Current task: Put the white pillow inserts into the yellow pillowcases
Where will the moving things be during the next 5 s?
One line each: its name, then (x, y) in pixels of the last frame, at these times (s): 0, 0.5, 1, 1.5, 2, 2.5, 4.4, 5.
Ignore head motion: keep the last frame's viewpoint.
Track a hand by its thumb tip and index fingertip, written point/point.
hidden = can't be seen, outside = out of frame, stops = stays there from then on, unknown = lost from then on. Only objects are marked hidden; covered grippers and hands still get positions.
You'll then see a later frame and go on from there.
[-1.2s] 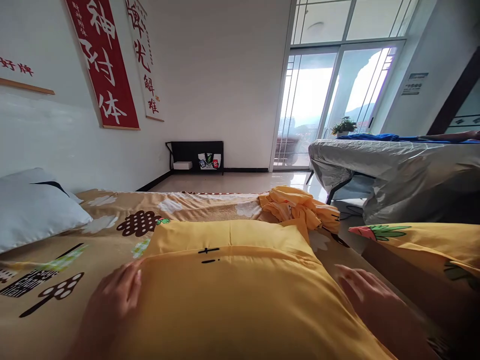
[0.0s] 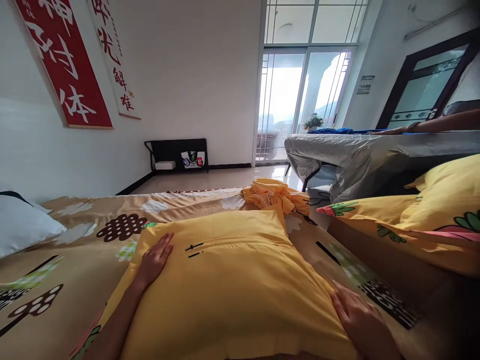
pillow in yellow pillowcase: (231, 283) (224, 283) (212, 278) (212, 278) (212, 278) (221, 267) (218, 264) (218, 263)
left hand: (170, 245)/(172, 235) (168, 245)/(171, 236) (165, 246)/(173, 233) (191, 236)/(192, 227) (175, 243)/(176, 232) (162, 237)/(170, 233) (162, 225)/(161, 226) (215, 226)/(216, 223)
right hand: (330, 296)/(326, 284) (342, 299)/(334, 285) unknown

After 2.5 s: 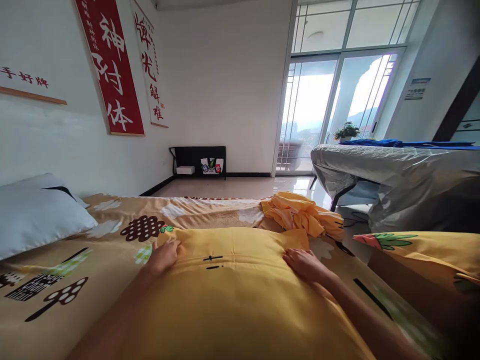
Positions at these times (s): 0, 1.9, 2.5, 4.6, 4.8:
pillow in yellow pillowcase: (236, 292) (231, 283) (232, 284) (220, 278) (217, 269)
left hand: (177, 244)/(185, 240) (178, 231)/(177, 231) (231, 240)/(231, 236) (138, 233)/(137, 239) (155, 235)/(156, 230)

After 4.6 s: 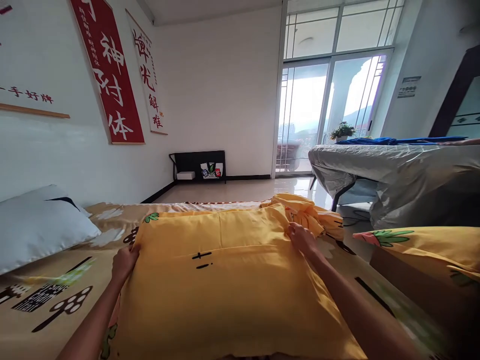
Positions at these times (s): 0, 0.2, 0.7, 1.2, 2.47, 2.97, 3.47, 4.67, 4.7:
left hand: (141, 240)/(139, 246) (157, 242)/(157, 236) (222, 260)/(224, 245) (204, 263)/(204, 247) (112, 330)/(115, 320) (111, 327)/(115, 323) (101, 325)/(102, 305) (220, 262)/(223, 245) (220, 262)/(223, 245)
right hand: (290, 225)/(289, 226) (253, 243)/(253, 232) (241, 258)/(242, 242) (254, 264)/(254, 247) (318, 309)/(313, 291) (328, 308)/(317, 293) unknown

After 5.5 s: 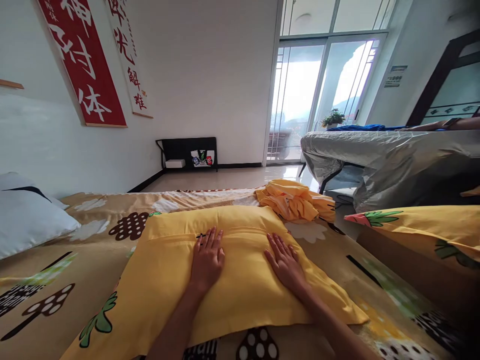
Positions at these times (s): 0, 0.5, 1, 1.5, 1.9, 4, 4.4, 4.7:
left hand: (219, 249)/(222, 232) (218, 250)/(222, 232) (217, 250)/(221, 232) (215, 252)/(218, 235) (207, 258)/(206, 239) (107, 351)/(125, 326) (216, 241)/(218, 225) (219, 249)/(218, 232)
right hand: (266, 251)/(268, 236) (288, 261)/(290, 246) (307, 278)/(302, 263) (221, 247)/(217, 234) (224, 248)/(220, 233) (313, 271)/(302, 254) (221, 240)/(218, 226) (245, 239)/(247, 224)

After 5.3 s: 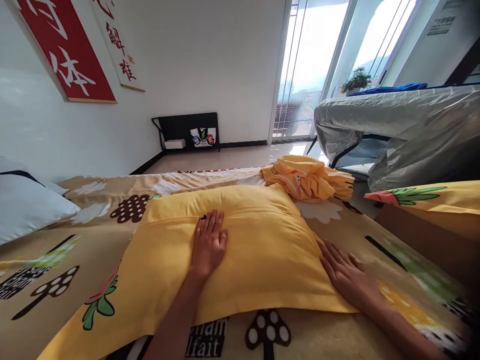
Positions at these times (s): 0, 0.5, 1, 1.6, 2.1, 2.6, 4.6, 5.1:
pillow in yellow pillowcase: (221, 250) (221, 250) (221, 250) (221, 250) (221, 250) (221, 250) (220, 266) (208, 241)
left hand: (223, 231)/(223, 213) (222, 230)/(221, 213) (220, 234)/(220, 216) (162, 264)/(156, 245) (117, 332)/(130, 306) (120, 287)/(122, 276) outside outside
right hand: (322, 261)/(317, 243) (303, 244)/(290, 224) (226, 225)/(225, 210) (282, 253)/(280, 231) (320, 285)/(325, 259) (331, 259)/(323, 245) (363, 131)/(365, 140) (419, 81)/(419, 92)

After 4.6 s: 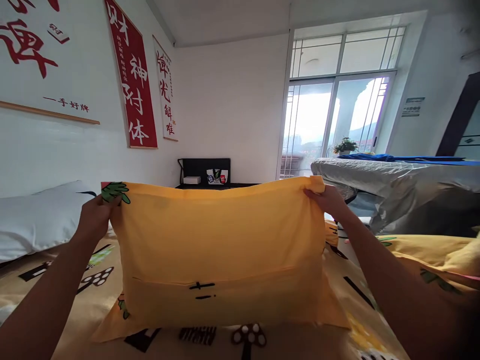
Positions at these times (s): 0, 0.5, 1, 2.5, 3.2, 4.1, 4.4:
pillow in yellow pillowcase: (221, 255) (219, 232) (233, 259) (230, 266) (227, 269) stops
left hand: (120, 194)/(118, 191) (106, 179)/(99, 175) (146, 194)/(141, 192) (203, 214)/(202, 202) (168, 217)/(175, 220) (217, 233)/(216, 227) (194, 235)/(192, 230)
right hand: (303, 193)/(308, 197) (316, 175)/(322, 179) (316, 194)/(318, 195) (223, 209)/(227, 214) (276, 215)/(271, 216) (231, 235)/(231, 228) (256, 235)/(257, 232)

